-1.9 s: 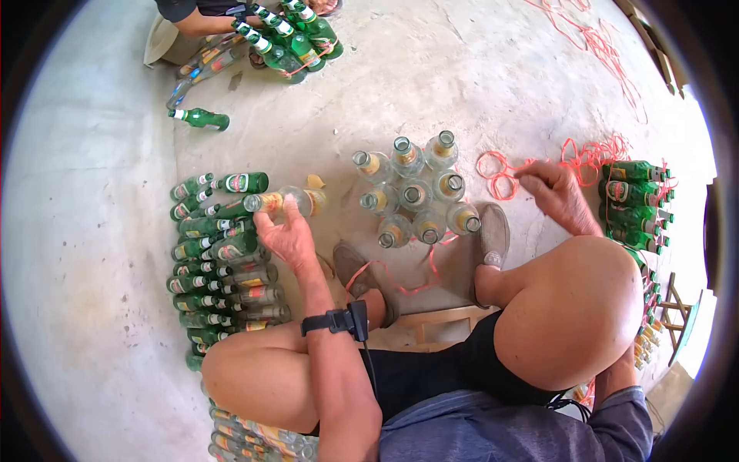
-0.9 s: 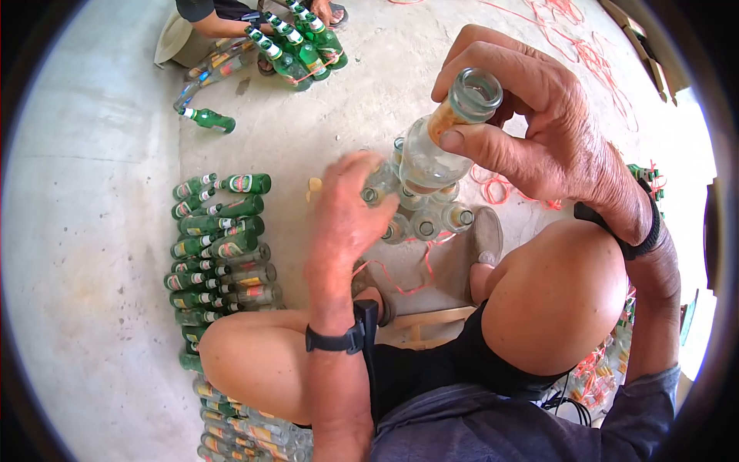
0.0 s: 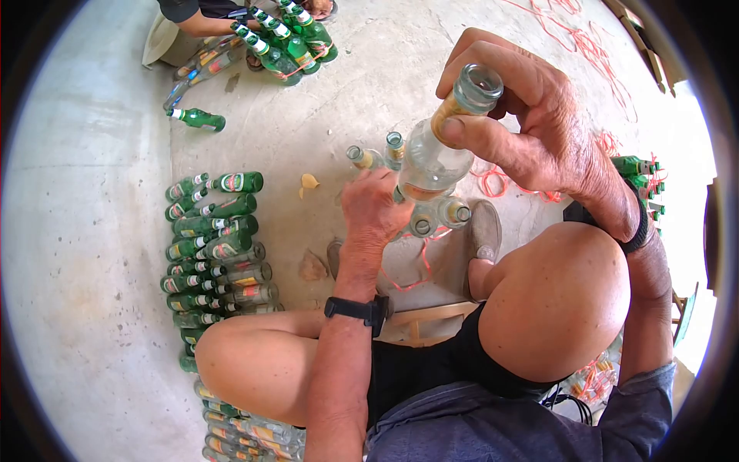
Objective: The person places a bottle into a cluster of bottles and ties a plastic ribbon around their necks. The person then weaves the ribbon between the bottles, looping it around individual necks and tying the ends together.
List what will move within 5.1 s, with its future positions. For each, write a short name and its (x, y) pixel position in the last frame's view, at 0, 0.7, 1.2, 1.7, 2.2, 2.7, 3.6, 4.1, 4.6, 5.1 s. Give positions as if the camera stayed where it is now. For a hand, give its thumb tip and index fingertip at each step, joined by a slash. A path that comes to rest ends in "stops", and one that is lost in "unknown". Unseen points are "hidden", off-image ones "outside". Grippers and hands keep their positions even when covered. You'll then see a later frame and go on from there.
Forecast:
clear glass bottle with yellow label: (439, 150) (445, 147) (449, 144) (445, 142) (447, 139) (445, 138) (440, 162) (427, 172) (430, 171) (432, 180)
clear glass bottle with yellow label: (442, 180) (442, 180) (442, 180) (442, 180) (442, 180) (442, 180) (442, 180) (442, 180) (465, 172) (464, 172)
left hand: (411, 196)/(400, 187) (411, 195)/(400, 186) (407, 198)/(394, 189) (407, 196)/(396, 187) (408, 196)/(396, 184) (406, 196)/(398, 181) (413, 197)/(405, 167) (451, 189)/(432, 146) (442, 190)/(426, 151) (439, 197)/(427, 155)
right hand: (450, 123)/(464, 100) (470, 112)/(471, 94) (477, 103)/(474, 88) (468, 99)/(471, 86) (467, 99)/(477, 84) (467, 96)/(475, 84) (443, 153)/(447, 137) (445, 177)/(448, 120) (479, 171)/(486, 164) (474, 170)/(479, 162)

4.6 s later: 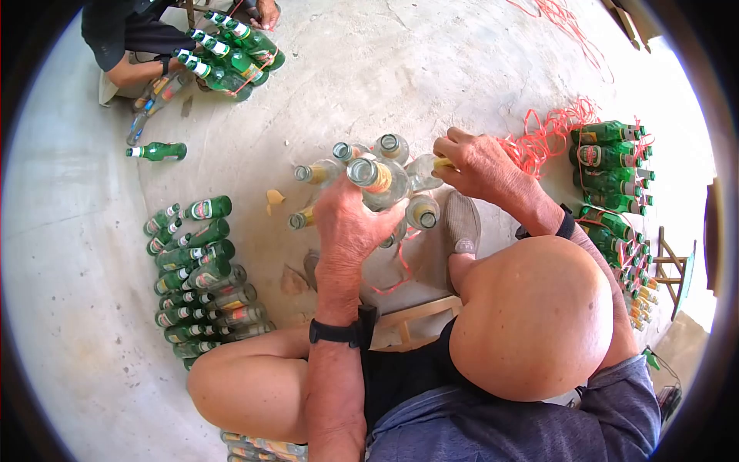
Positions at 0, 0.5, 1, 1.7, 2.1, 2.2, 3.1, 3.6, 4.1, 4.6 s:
clear glass bottle with yellow label: (382, 181) (388, 188) stops
left hand: (400, 198)/(375, 160) (399, 205)/(379, 162) (403, 205)/(382, 164) (394, 211)/(388, 177) (398, 207)/(388, 181) (398, 208)/(391, 183) (395, 209)/(390, 183) (393, 204)/(380, 170) (285, 188)/(300, 182) (296, 189)/(308, 180)
right hand: (441, 167)/(448, 158) (436, 168)/(441, 158) (431, 181)/(433, 166) (433, 182)/(437, 167) (429, 182)/(433, 169) (429, 184)/(432, 170) (430, 188)/(431, 171) (432, 197)/(425, 164) (405, 157)/(402, 133) (406, 153)/(396, 137)

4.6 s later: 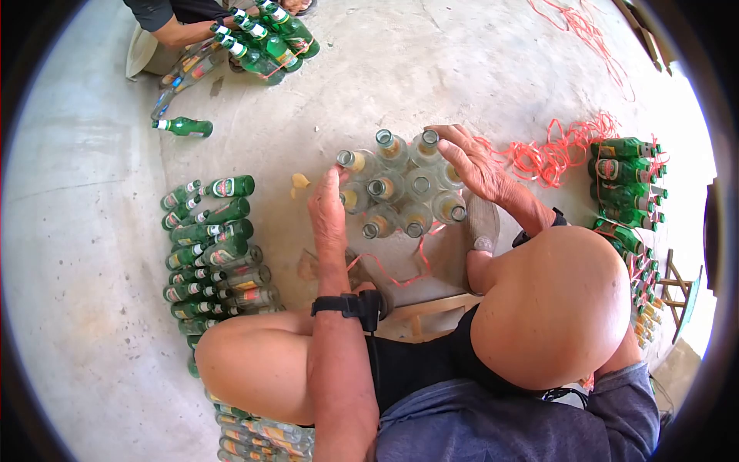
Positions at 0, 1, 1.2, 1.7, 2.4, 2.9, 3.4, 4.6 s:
red plastic ribbon: (420, 252) (434, 233) (441, 238) (451, 245) (455, 235) (455, 235) (449, 227) (467, 231)
left hand: (331, 170)/(341, 163) (436, 247)/(431, 234) (449, 247)/(446, 245) (452, 254)/(448, 254) (460, 242)/(434, 208) (464, 234)/(435, 202) (463, 223)/(441, 197) (457, 215)/(444, 199)
right hand: (441, 145)/(431, 130) (441, 226)/(437, 229) (444, 230)/(443, 235) (456, 231)/(458, 239) (470, 245)/(478, 247) (471, 238)/(485, 237) (454, 216)/(468, 216) (473, 206)/(483, 210)

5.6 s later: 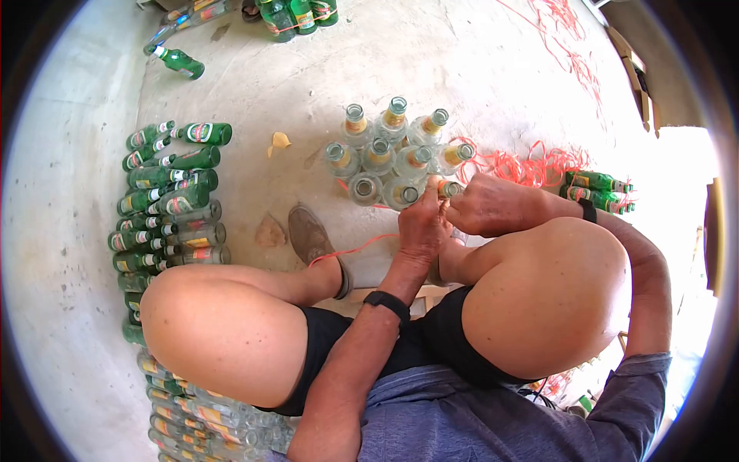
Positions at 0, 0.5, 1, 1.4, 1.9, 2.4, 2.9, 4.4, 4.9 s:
left hand: (448, 204)/(438, 177) (447, 212)/(439, 183) (440, 210)/(434, 211) (444, 204)/(437, 203) (447, 202)/(439, 203) (448, 202)/(440, 198) (449, 200)/(442, 178) (448, 199)/(437, 179) (448, 220)/(437, 192)
right hand: (472, 218)/(472, 212) (452, 210)/(459, 207) (448, 201)/(446, 194) (446, 191)/(443, 186) (445, 188)/(444, 181) (445, 184)/(450, 175) (464, 183)/(473, 183) (481, 226)/(479, 221) (477, 228)/(477, 225)

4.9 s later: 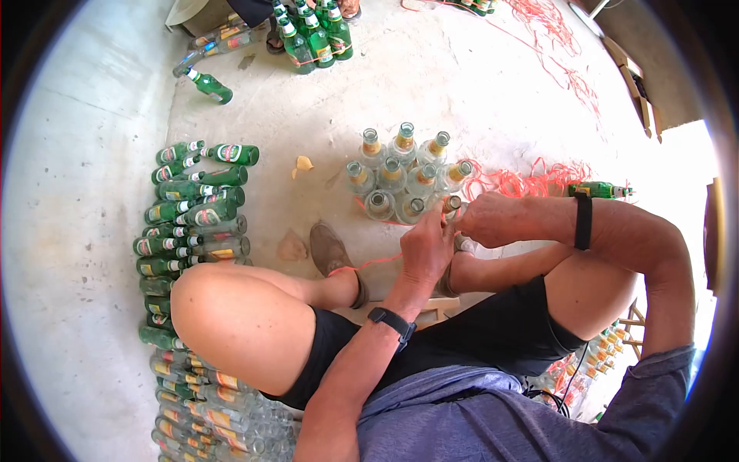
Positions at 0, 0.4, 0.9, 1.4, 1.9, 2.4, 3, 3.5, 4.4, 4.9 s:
red plastic ribbon: (451, 219) (451, 223) (449, 224) (460, 229) (472, 209) (484, 201) (490, 182) (426, 171) (359, 196) (357, 195)
left hand: (452, 227)/(441, 201) (450, 232)/(453, 219) (452, 230)/(456, 215) (451, 224)/(454, 216) (450, 223)/(452, 216) (446, 221)/(447, 217) (445, 221)/(448, 218) (436, 219)/(443, 219) (403, 224)/(414, 225) (399, 224)/(409, 224)
right hand: (478, 231)/(478, 230) (472, 233)/(478, 230) (463, 242)/(474, 243) (476, 243)/(492, 240) (505, 214)/(518, 211) (548, 186)/(563, 174) (570, 130)/(582, 133) (437, 115)/(439, 117) (338, 155)/(351, 145) (344, 153)/(352, 144)

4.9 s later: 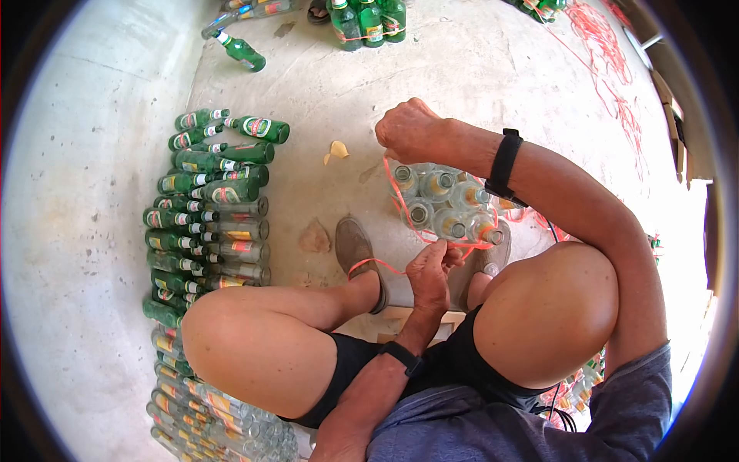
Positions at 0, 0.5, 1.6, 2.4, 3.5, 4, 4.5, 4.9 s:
red plastic ribbon: (401, 204) (398, 191) (409, 155) stops
left hand: (440, 243)/(451, 245) (440, 240)/(451, 243) (440, 236)/(451, 241) (440, 235)/(450, 239) (439, 234)/(448, 239) (440, 233)/(450, 238) (467, 247)/(466, 243) (494, 248)/(486, 226)
right hand: (393, 155)/(403, 146) (411, 138)/(427, 134) (505, 139)/(508, 152) (505, 141)/(505, 149) (519, 180)/(514, 173) (520, 189)/(515, 175) (525, 202)/(521, 186) (528, 209)/(526, 198)

